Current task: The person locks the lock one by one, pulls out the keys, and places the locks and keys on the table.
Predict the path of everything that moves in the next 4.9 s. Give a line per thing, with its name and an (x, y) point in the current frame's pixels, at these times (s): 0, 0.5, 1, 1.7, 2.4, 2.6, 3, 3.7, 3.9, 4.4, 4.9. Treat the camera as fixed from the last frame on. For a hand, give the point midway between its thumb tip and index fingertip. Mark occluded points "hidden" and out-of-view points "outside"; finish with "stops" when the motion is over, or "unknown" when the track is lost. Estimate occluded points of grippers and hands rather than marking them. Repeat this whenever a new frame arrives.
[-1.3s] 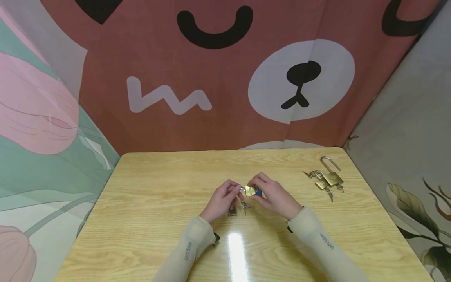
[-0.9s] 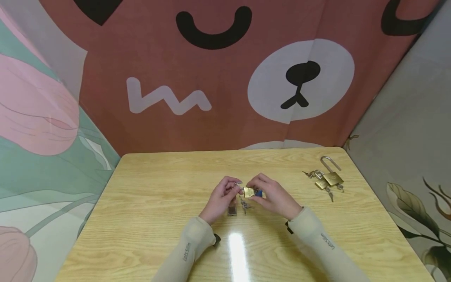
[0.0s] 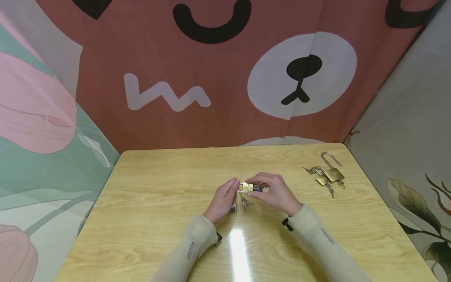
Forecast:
small brass padlock: (246, 187) (244, 185) (244, 182) (246, 183) (241, 179) (241, 180) (242, 181) (245, 183) (246, 185) (252, 192) (254, 193)
small padlock key: (256, 187) (253, 185) (253, 183) (255, 183) (268, 178) (268, 180) (267, 189) (269, 200) stops
left hand: (240, 188) (239, 186) (246, 186) (247, 186) (243, 181) (242, 181) (244, 183) (246, 185) (248, 187) (253, 192) (257, 194)
right hand: (248, 190) (246, 187) (247, 184) (256, 187) (271, 180) (271, 182) (270, 193) (272, 196) (268, 187) (253, 196) (252, 193)

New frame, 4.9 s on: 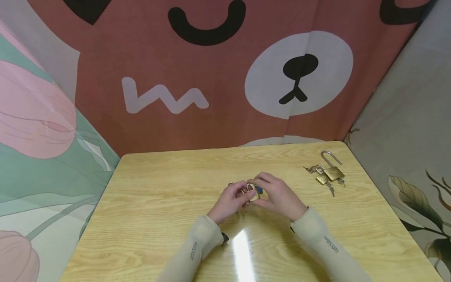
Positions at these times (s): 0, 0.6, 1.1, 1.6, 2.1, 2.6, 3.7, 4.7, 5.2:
small brass padlock: (253, 193) (261, 197) (261, 200) (260, 204) stops
medium brass padlock: (322, 178) (322, 178) (322, 178) (322, 178) (322, 174) (320, 176) (274, 175) (243, 186) (247, 185)
left hand: (256, 194) (259, 201) (261, 208) (261, 209) (272, 207) (277, 209) (256, 194) (236, 187) (241, 188)
right hand: (251, 194) (259, 199) (259, 205) (273, 192) (322, 177) (320, 180) (274, 177) (243, 188) (247, 186)

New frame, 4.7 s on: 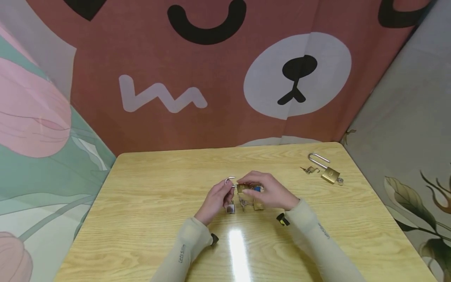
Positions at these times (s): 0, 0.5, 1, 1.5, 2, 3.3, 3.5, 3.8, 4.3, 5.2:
medium brass padlock: (242, 186) (246, 185) (244, 186) (243, 187) (243, 186) (232, 184) (232, 184) (233, 185) (232, 185) (245, 174)
left hand: (235, 188) (239, 188) (237, 188) (238, 188) (239, 188) (233, 182) (233, 182) (234, 182) (235, 183) (248, 172)
right hand: (242, 188) (245, 186) (243, 186) (241, 186) (243, 183) (263, 174) (262, 174) (260, 171) (261, 174) (245, 176)

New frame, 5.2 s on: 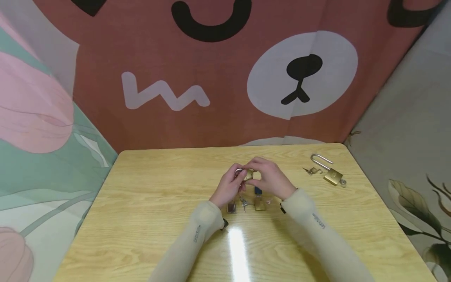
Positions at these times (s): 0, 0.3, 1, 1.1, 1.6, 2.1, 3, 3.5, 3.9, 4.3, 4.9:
large long-shackle brass padlock: (332, 175) (332, 175) (332, 175) (332, 175) (332, 175) (332, 175) (331, 171) (310, 166) (280, 168) (255, 174) (242, 180)
left hand: (249, 172) (248, 166) (251, 179) (251, 179) (251, 180) (252, 181) (271, 192) (264, 180) (250, 165) (241, 171) (223, 181)
right hand: (246, 176) (251, 168) (254, 174) (255, 174) (255, 175) (283, 166) (329, 176) (311, 167) (280, 168) (255, 175) (242, 180)

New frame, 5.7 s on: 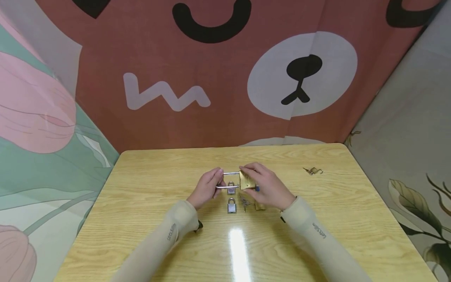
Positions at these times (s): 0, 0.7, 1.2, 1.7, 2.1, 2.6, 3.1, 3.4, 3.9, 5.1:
large long-shackle brass padlock: (244, 180) (244, 182) (245, 183) (242, 182) (242, 181) (241, 181) (239, 180) (239, 180) (230, 177) (214, 183)
large padlock's silver key with ring: hidden hidden hidden hidden hidden (253, 181) (251, 180) (251, 180) (263, 173) hidden
left hand: (224, 177) (224, 176) (228, 178) (226, 176) (225, 176) (223, 176) (230, 177) (226, 178) (217, 174) (202, 179)
right hand: (243, 180) (242, 176) (241, 178) (238, 174) (246, 168) (253, 184) (251, 183) (251, 183) (267, 176) (224, 191)

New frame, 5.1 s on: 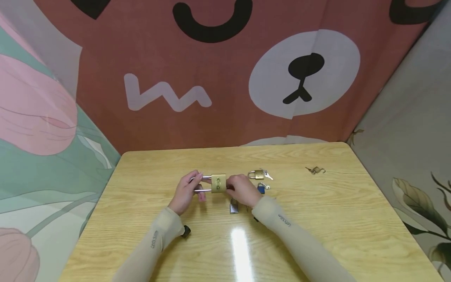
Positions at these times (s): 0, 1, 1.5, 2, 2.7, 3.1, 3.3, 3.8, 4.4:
large long-shackle brass padlock: (216, 183) (206, 183) (206, 190) (206, 191) (206, 192) (206, 191) (206, 192) (207, 192) (196, 191)
left hand: (204, 179) (194, 177) (199, 181) (200, 184) (205, 189) (205, 192) (205, 192) (205, 192) (227, 188)
right hand: (226, 191) (217, 185) (214, 190) (212, 194) (214, 192) (212, 194) (213, 194) (225, 187) (302, 164)

